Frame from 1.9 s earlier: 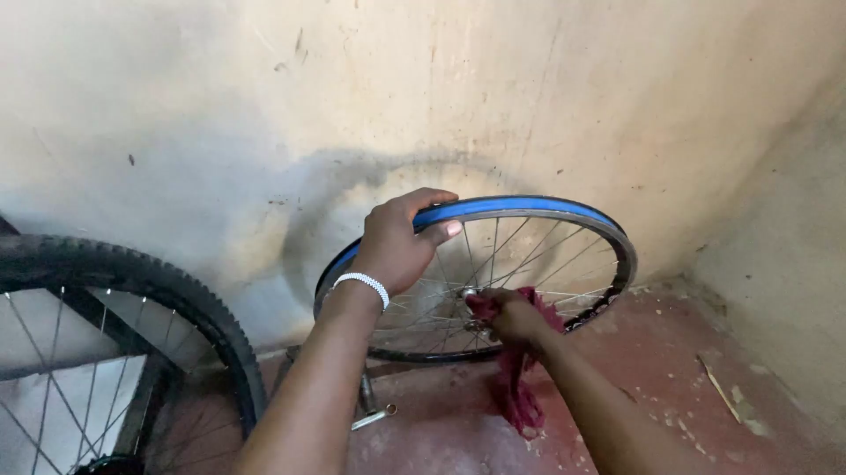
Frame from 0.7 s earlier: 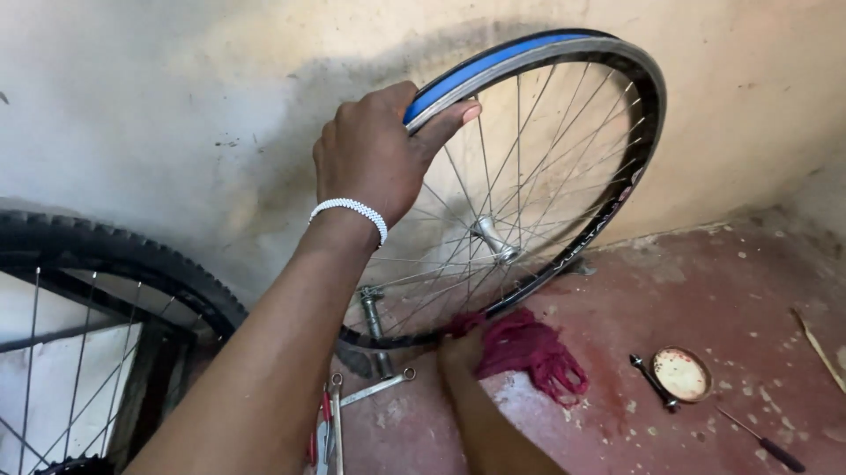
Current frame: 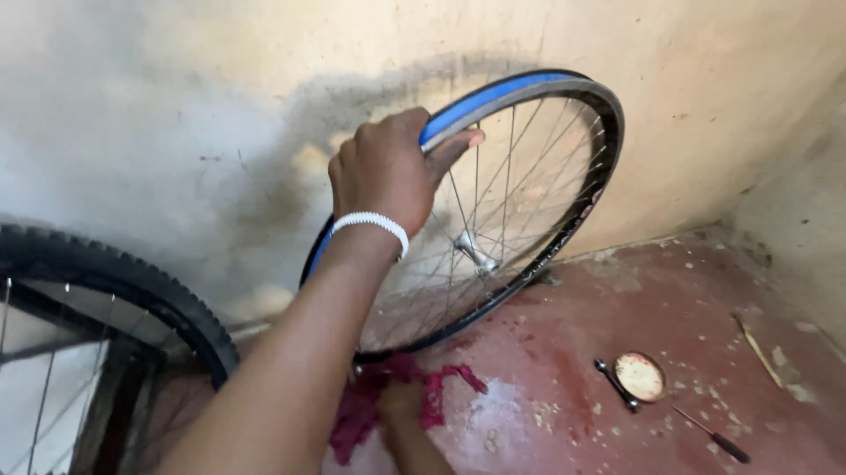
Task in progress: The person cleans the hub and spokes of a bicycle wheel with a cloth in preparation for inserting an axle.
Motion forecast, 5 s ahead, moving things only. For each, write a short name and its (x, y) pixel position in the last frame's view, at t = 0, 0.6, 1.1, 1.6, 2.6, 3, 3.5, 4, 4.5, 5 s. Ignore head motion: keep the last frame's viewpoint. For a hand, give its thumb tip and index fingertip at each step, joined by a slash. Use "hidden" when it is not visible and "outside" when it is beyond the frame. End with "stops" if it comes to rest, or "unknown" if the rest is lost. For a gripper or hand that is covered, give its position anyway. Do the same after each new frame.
bare bicycle wheel with blue rim tape: (471, 243) (473, 247) (472, 240) (488, 231) (471, 213) (475, 208) (486, 214) (484, 215) stops
maroon cloth: (383, 400) (336, 393) (373, 285) (408, 262) (483, 213) (504, 213) (554, 203) (553, 247) (516, 303) (485, 326)
left hand: (483, 133)/(429, 160) (465, 141)/(411, 174) (478, 110)/(441, 164) (487, 104)/(433, 173) (402, 92)/(408, 191) (381, 88)/(392, 176) (410, 114)/(383, 154) (404, 108)/(367, 143) (393, 116)/(358, 141) (403, 114)/(370, 139)
right hand: (396, 380)/(393, 369) (319, 291)/(309, 295) (351, 282)/(347, 276) unknown

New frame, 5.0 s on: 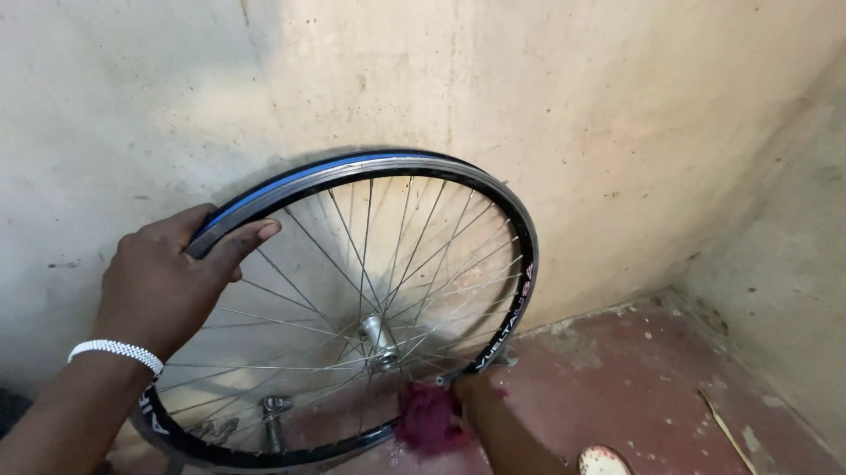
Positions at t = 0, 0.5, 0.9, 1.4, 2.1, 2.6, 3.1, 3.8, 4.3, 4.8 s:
bare bicycle wheel with blue rim tape: (368, 331) (361, 366) (331, 427) (331, 440) (377, 369) (390, 463) outside (401, 385) (312, 460) (376, 426)
maroon cloth: (430, 416) (523, 311) (611, 309) (588, 319) (600, 367) (630, 451) outside (650, 426) (489, 280) (408, 322)
left hand: (270, 231)/(242, 252) (285, 271)/(255, 289) (221, 334)/(207, 352) (170, 367)/(221, 382) (145, 394)/(167, 417) outside outside outside (181, 316)/(150, 406) (226, 285)/(256, 361)
right hand: (450, 380)/(445, 375) (549, 268)/(546, 265) (652, 257)/(640, 262) (630, 271)/(614, 285) (647, 294)/(614, 334) (616, 379)/(625, 386) outside (630, 355)/(625, 322) (530, 261)/(508, 225) (309, 296)/(360, 274)

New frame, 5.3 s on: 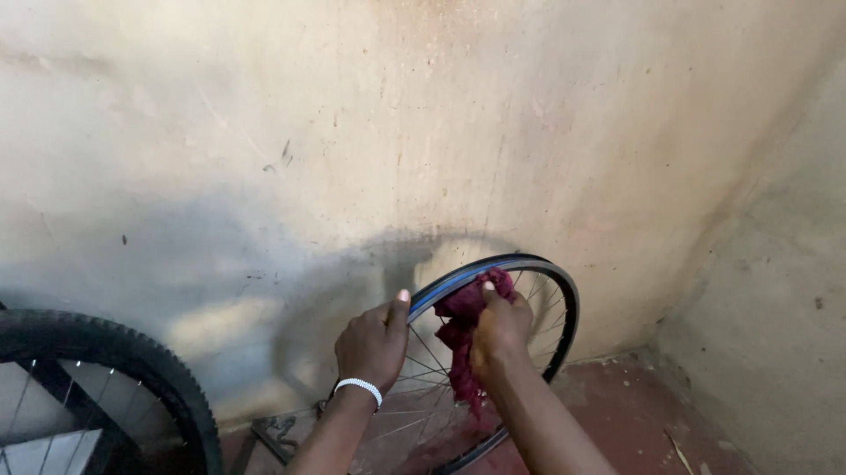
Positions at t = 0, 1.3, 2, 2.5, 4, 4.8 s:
bare bicycle wheel with blue rim tape: (456, 373) (444, 377) (455, 366) (449, 372) (445, 355) (445, 355)
maroon cloth: (468, 327) (556, 351) (483, 466) hidden (495, 410) (455, 426)
left hand: (402, 295)/(398, 345) (381, 298)/(358, 348) (400, 287)/(373, 328) (395, 286)/(372, 324) (521, 382)/(501, 362) (443, 397)/(417, 391)
right hand: (489, 286)/(487, 282) (548, 357)/(555, 347) (454, 474)/(481, 470) unknown

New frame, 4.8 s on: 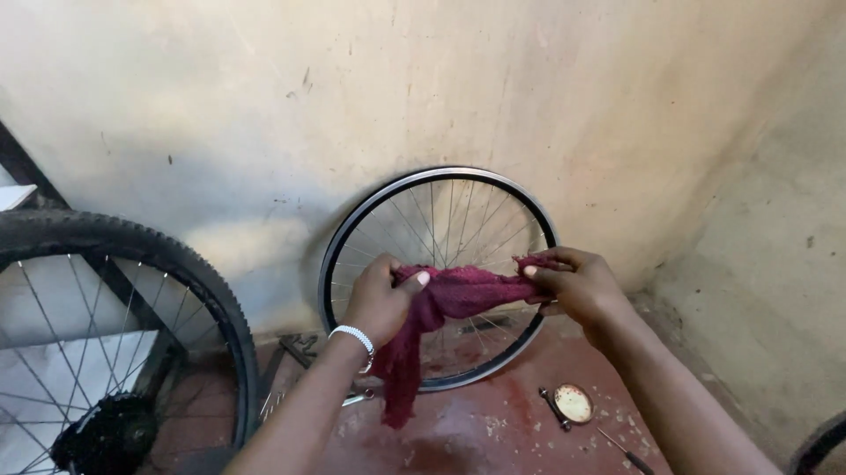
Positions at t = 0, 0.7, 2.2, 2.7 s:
maroon cloth: (436, 306) (449, 300) (455, 329) (465, 334)
left hand: (427, 282)/(408, 281) (436, 293)/(444, 260) (445, 291)/(446, 291) (455, 287)/(457, 282)
right hand: (528, 271)/(533, 263) (525, 234)/(511, 248) (471, 277)/(476, 286) (477, 268)/(476, 275)

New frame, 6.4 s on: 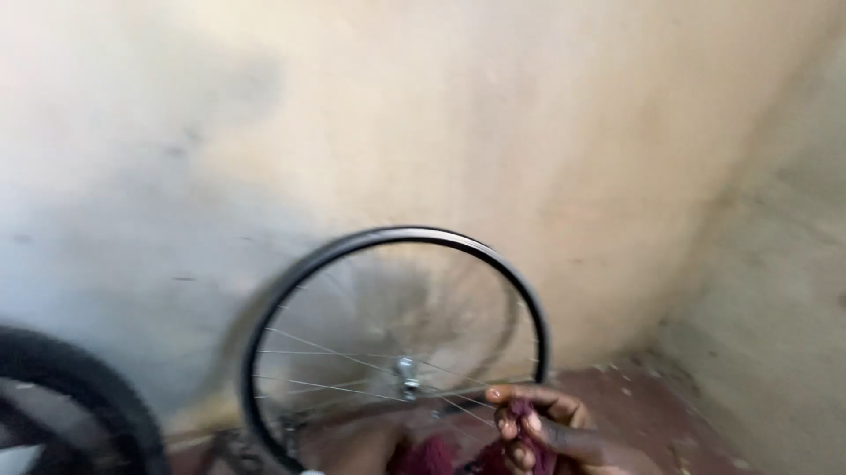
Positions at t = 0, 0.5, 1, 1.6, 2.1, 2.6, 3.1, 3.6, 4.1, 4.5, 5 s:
bare bicycle wheel with blue rim tape: (403, 369) (403, 369) (403, 369) (403, 369) (403, 369) (403, 369) (374, 394) (370, 394) (364, 400) (377, 412) (380, 433)
maroon cloth: (476, 451) (357, 454) (372, 457) (372, 464) (374, 469) (398, 461) (399, 461) (397, 461) (399, 469) outside outside
right hand: (533, 421)/(502, 395) (366, 408)/(360, 411) (383, 377)/(375, 378) (400, 404)/(404, 400) (403, 401)/(402, 395) (421, 372)/(420, 371) (381, 371)/(389, 369) (389, 407)/(385, 396) (380, 404)/(387, 395) (386, 432)/(394, 438) (388, 443)/(402, 453)

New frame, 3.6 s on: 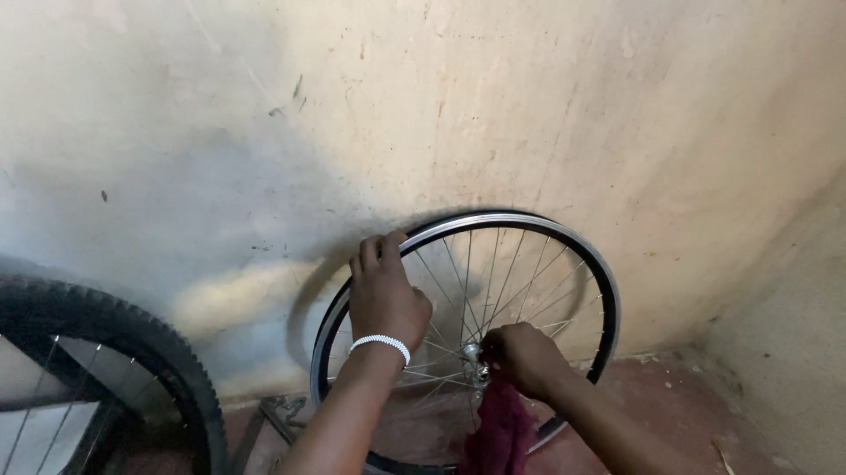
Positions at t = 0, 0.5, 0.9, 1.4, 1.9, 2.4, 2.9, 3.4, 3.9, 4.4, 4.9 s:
bare bicycle wheel with blue rim tape: (471, 350) (467, 356) (483, 372) (485, 394) (494, 393) (497, 391) stops
maroon cloth: (501, 425) (498, 430) (501, 457) outside outside outside outside outside outside outside outside
left hand: (410, 290)/(401, 241) (399, 297)/(401, 262) (409, 303)/(394, 284) (437, 324)/(425, 323) (446, 338)/(439, 315) (449, 337)/(441, 315) (453, 337)/(445, 316) (449, 332)/(444, 308) (456, 334)/(452, 306) (455, 336)/(451, 311) (451, 339)/(447, 319)
right hand: (492, 367)/(486, 353) (478, 360)/(483, 351) (498, 397)/(502, 402) (497, 408)/(507, 417) (510, 447)/(514, 420) (510, 434)/(517, 408) (493, 435)/(499, 417) (509, 432)/(509, 421) (518, 426)/(520, 415) (517, 408)/(520, 404) (506, 414)/(514, 410)

